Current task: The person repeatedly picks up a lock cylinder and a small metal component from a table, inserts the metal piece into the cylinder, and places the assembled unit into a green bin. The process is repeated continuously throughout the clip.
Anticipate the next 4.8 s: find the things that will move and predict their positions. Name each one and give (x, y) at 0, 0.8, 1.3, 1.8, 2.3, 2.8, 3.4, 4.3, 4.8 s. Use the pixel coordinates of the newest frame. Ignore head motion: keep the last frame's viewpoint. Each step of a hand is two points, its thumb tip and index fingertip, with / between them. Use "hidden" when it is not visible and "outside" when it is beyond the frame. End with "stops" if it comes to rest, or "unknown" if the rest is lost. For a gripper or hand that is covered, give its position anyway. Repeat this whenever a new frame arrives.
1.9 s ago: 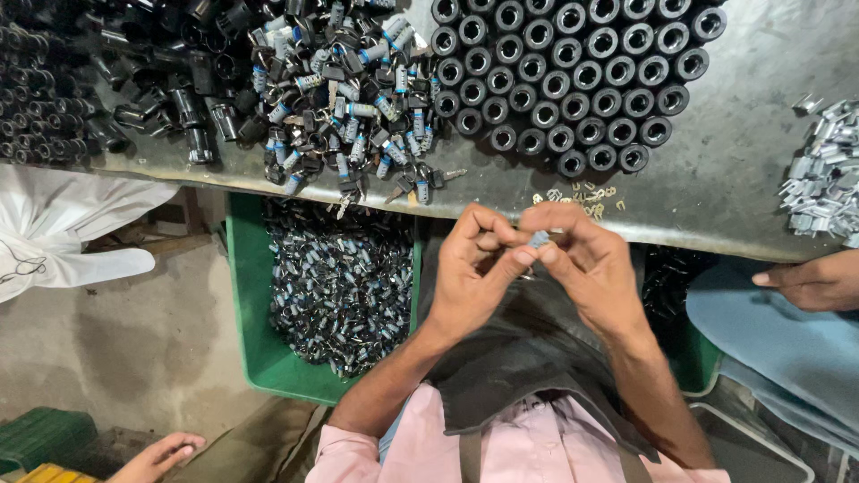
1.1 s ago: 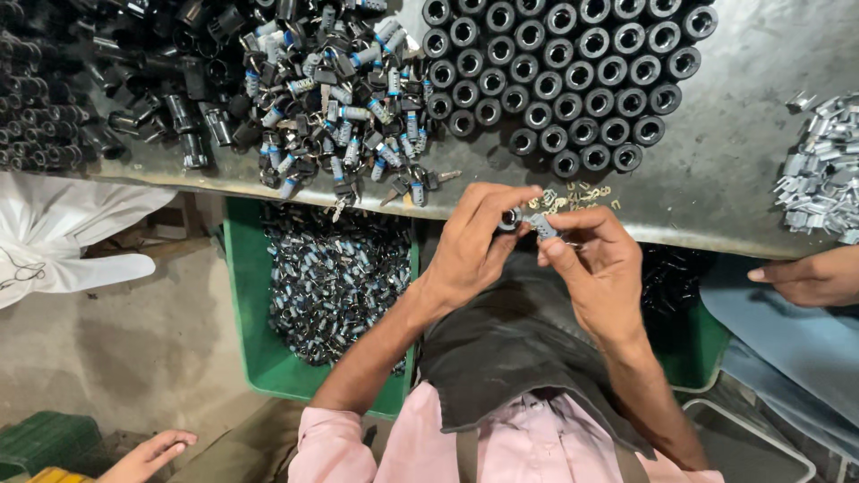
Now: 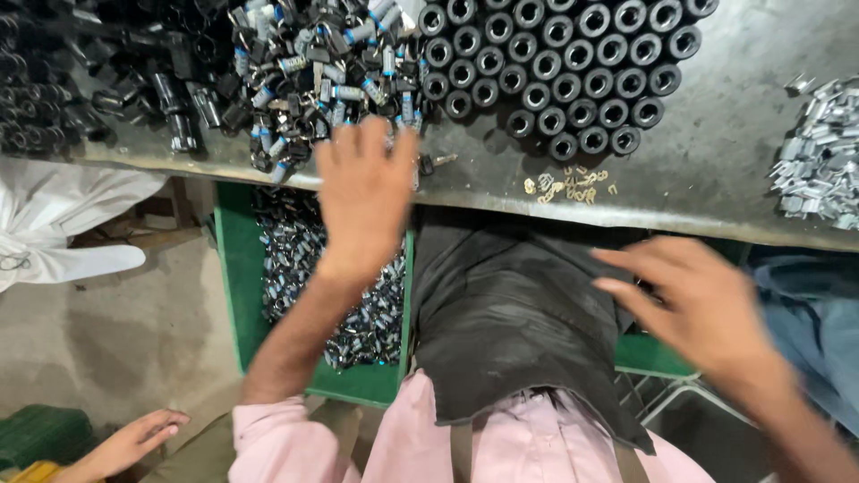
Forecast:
grey lock cylinder with key: hidden (521, 213) (538, 214) (576, 232) (552, 209) (558, 236) hidden hidden hidden
grey lock cylinder with key: hidden hidden hidden hidden hidden hidden hidden (376, 136) (508, 224)
black cylindrical lock housing: (519, 123) (519, 123) (519, 123) (519, 123) (524, 196) (500, 198) hidden hidden hidden
left hand: (401, 167)/(404, 138) (507, 218)/(524, 206) (521, 222)/(530, 213) (555, 225)/(540, 215) (522, 215)/(533, 178) (531, 233)/(543, 207) (513, 267)/(542, 239) (379, 149)/(366, 131) (497, 231)/(502, 220)
right hand: (611, 293)/(607, 257) (555, 227)/(565, 217) (562, 221)/(570, 211) (591, 226)/(572, 216) (557, 222)/(555, 195) (548, 242)/(566, 230) (545, 275)/(543, 261) (519, 213)/(549, 172) (537, 229)/(546, 220)

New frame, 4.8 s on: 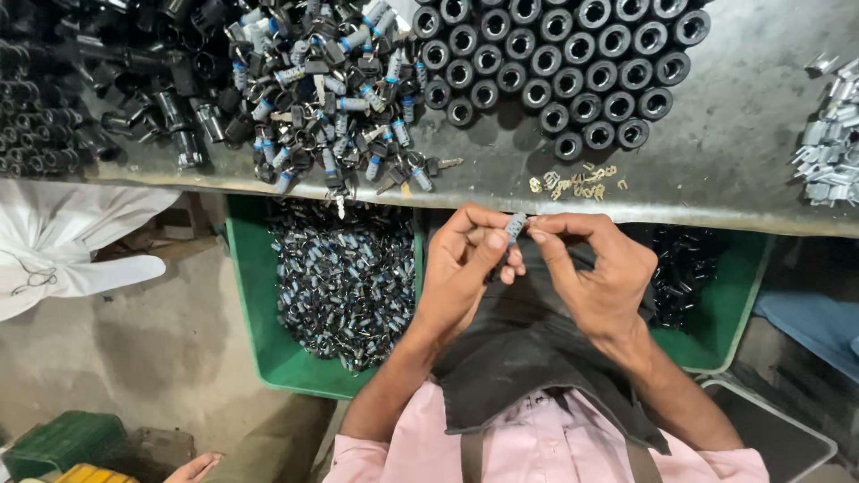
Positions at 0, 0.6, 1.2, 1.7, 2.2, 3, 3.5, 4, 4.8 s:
grey lock cylinder with key: (514, 228) (590, 216) (520, 233) hidden hidden hidden hidden hidden hidden
grey lock cylinder with key: hidden hidden hidden hidden hidden (545, 223) (629, 239) (577, 215) hidden
black cylindrical lock housing: (460, 111) (460, 111) (513, 231) hidden hidden hidden hidden hidden hidden
black cylindrical lock housing: (568, 145) (568, 145) (568, 145) (568, 145) (568, 145) (568, 145) (568, 145) (553, 208) hidden
left hand: (502, 236)/(507, 224) (491, 150)/(467, 130) (512, 245)/(532, 213) (581, 297)/(600, 238) (415, 133)/(388, 135) (523, 220)/(544, 218) (575, 212)/(565, 193) (549, 224)/(569, 185) (532, 248)/(552, 219)
right hand: (544, 232)/(552, 223) (585, 228)/(565, 215) (539, 254)/(536, 231) (601, 274)/(613, 243) (609, 223)/(621, 184) (565, 232)/(583, 226) (643, 242)/(620, 224) (579, 233)/(580, 205) (566, 263)/(570, 245)

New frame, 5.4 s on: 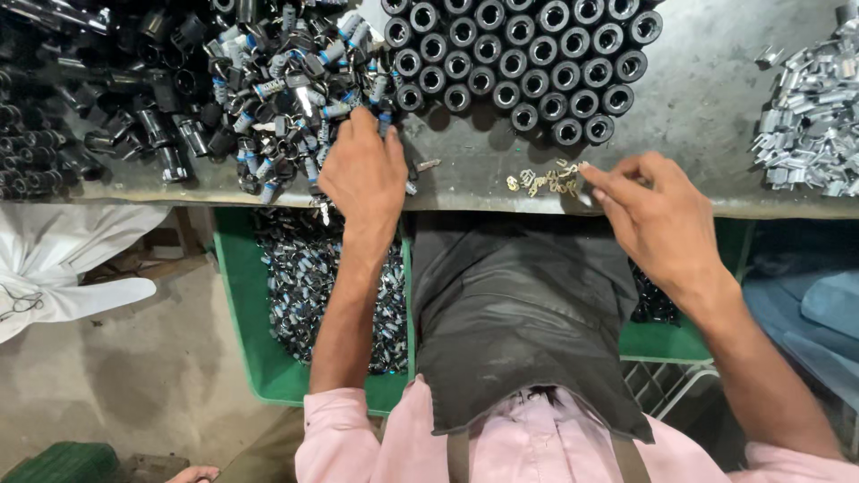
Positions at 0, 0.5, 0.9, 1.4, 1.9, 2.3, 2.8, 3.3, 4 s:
grey lock cylinder with key: hidden (387, 154) (538, 213) (571, 222) (669, 214) (586, 209) hidden hidden hidden
black cylindrical lock housing: (568, 131) (568, 131) (568, 131) (568, 131) (568, 131) (540, 203) hidden hidden hidden
small brass clip: hidden (590, 215) (550, 215) hidden hidden hidden hidden hidden hidden
left hand: (393, 126)/(372, 126) (379, 155)/(393, 150) (524, 212)/(537, 209) (548, 230)/(560, 219) (581, 159)/(568, 143) (543, 221)/(552, 185) (528, 230)/(541, 203) (431, 171)/(428, 168) (420, 178)/(419, 158)
right hand: (599, 200)/(583, 170) (594, 218)/(600, 204) (558, 223)/(570, 212) (588, 232)/(600, 230) (670, 218)/(640, 208) (594, 220)/(592, 187) (549, 240)/(552, 230) (665, 261)/(652, 226) (591, 224)/(592, 181)

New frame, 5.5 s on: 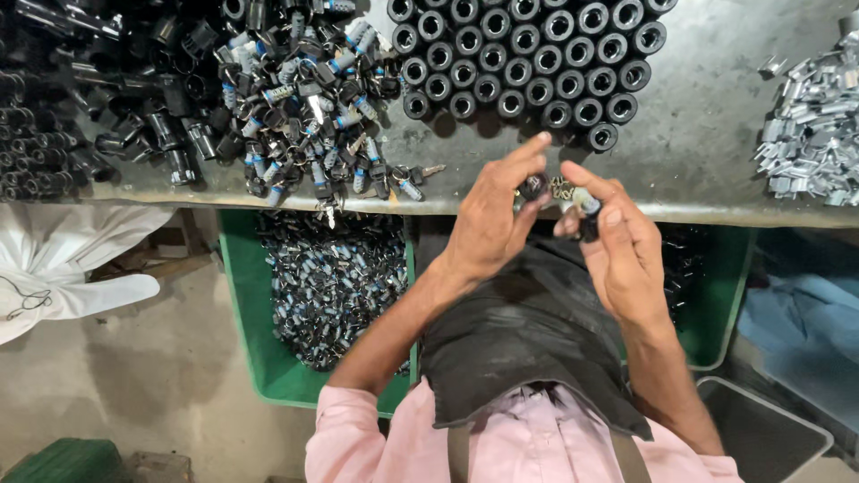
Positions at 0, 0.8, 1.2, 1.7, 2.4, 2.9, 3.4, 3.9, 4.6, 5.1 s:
grey lock cylinder with key: (585, 203) (588, 249) hidden hidden hidden hidden hidden hidden hidden hidden
grey lock cylinder with key: (409, 189) (409, 189) (414, 185) (419, 179) (512, 217) (532, 220) (539, 223) (547, 230) (553, 200) (537, 231)
black cylindrical lock housing: (463, 105) (463, 105) (463, 105) (463, 105) (463, 105) (463, 105) (463, 105) (463, 105) (488, 168) hidden
small brass clip: hidden hidden hidden hidden (520, 221) (542, 225) (549, 228) hidden hidden hidden
left hand: (533, 205)/(537, 175) (563, 250)/(568, 229) (401, 200)/(407, 188) (413, 193)/(417, 180) (497, 226)/(506, 217) (515, 230)/(522, 219) (518, 237)/(527, 226) (528, 240)/(535, 237) (501, 174)/(484, 145) (510, 217)/(515, 201)
right hand: (606, 211)/(577, 191) (574, 258)/(588, 237) (622, 242)/(614, 217) (488, 228)/(488, 193) (524, 226)/(538, 217) (548, 228)/(566, 222) (553, 232)/(569, 220) (557, 230)/(577, 214) (564, 216)/(541, 188) (529, 244)/(531, 222)

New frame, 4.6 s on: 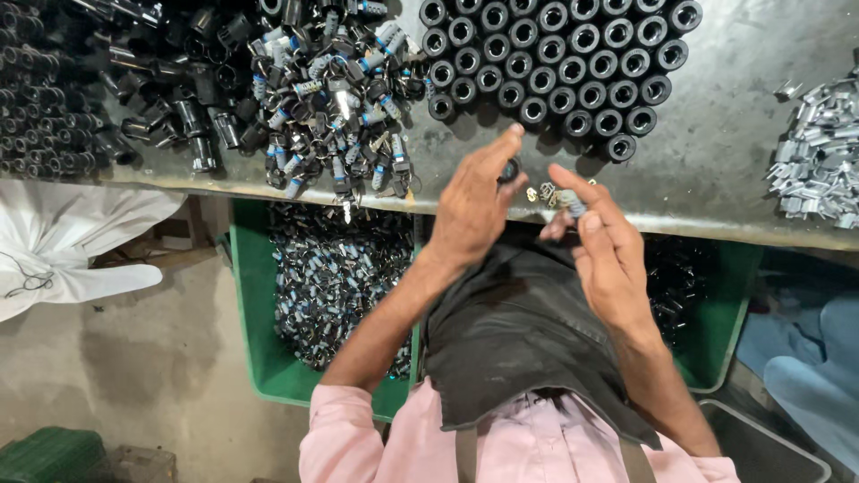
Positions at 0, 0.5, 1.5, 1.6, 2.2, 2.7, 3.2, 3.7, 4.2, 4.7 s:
grey lock cylinder with key: (570, 204) (554, 233) (565, 264) (562, 260) (571, 273) (554, 198) (545, 184) (541, 204) hidden hidden
black cylindrical lock housing: (507, 170) hidden hidden hidden hidden (508, 189) (512, 155) stops
black cylindrical lock housing: (442, 106) (442, 106) (442, 106) (442, 106) (442, 106) (442, 106) (447, 149) (512, 203) hidden hidden
left hand: (521, 176)/(507, 147) (527, 219)/(533, 203) (547, 262)/(555, 245) (536, 268)/(554, 248) (537, 272)/(554, 248) (514, 214)/(509, 166) (454, 152)/(452, 135) (519, 217)/(531, 182) (527, 224)/(544, 205) (533, 178)/(512, 145)
right hand: (581, 219)/(560, 192) (545, 246)/(548, 224) (569, 280)/(582, 273) (576, 286)/(583, 275) (567, 280)/(577, 274) (568, 205)/(562, 208) (565, 184)/(550, 198) (557, 207)/(549, 213) (544, 230)/(543, 221) (661, 277)/(650, 247)

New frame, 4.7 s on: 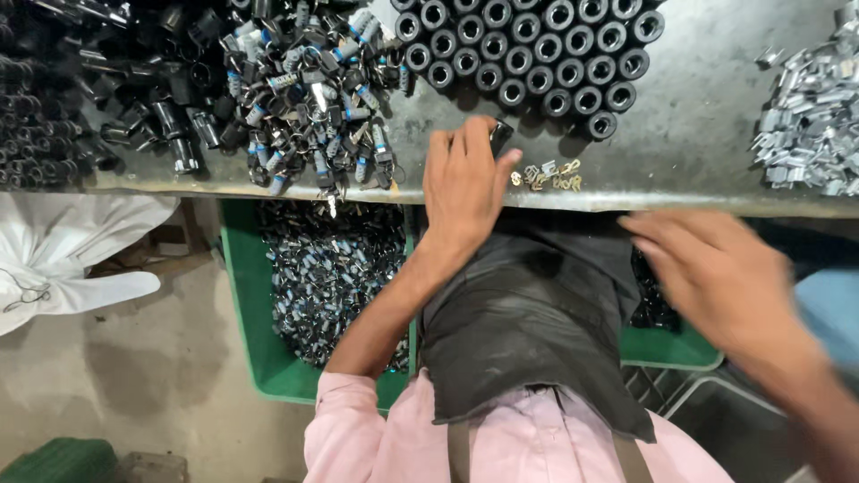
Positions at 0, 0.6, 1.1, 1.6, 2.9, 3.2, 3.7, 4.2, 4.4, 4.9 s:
grey lock cylinder with key: hidden hidden hidden hidden (499, 186) (515, 197) (603, 213) (518, 208) hidden hidden
black cylindrical lock housing: (498, 136) (507, 191) (505, 214) (514, 216) (493, 159) (493, 159) (493, 159) (508, 207) hidden hidden
left hand: (516, 158)/(492, 125) (515, 192)/(501, 173) (509, 222)/(517, 191) (515, 226)/(509, 192) (488, 196)/(497, 193) (498, 209)/(504, 207) (507, 191)/(474, 157) (502, 219)/(521, 186) (507, 213)/(514, 194) (566, 303)/(563, 248)
right hand: (646, 253)/(635, 222) (539, 192)/(532, 177) (526, 210)/(527, 203) (530, 257)/(527, 222) (525, 201)/(538, 195) (522, 208)/(539, 203) (610, 216)/(583, 211) (524, 219)/(526, 195) (526, 229)/(531, 209) (674, 268)/(681, 220)

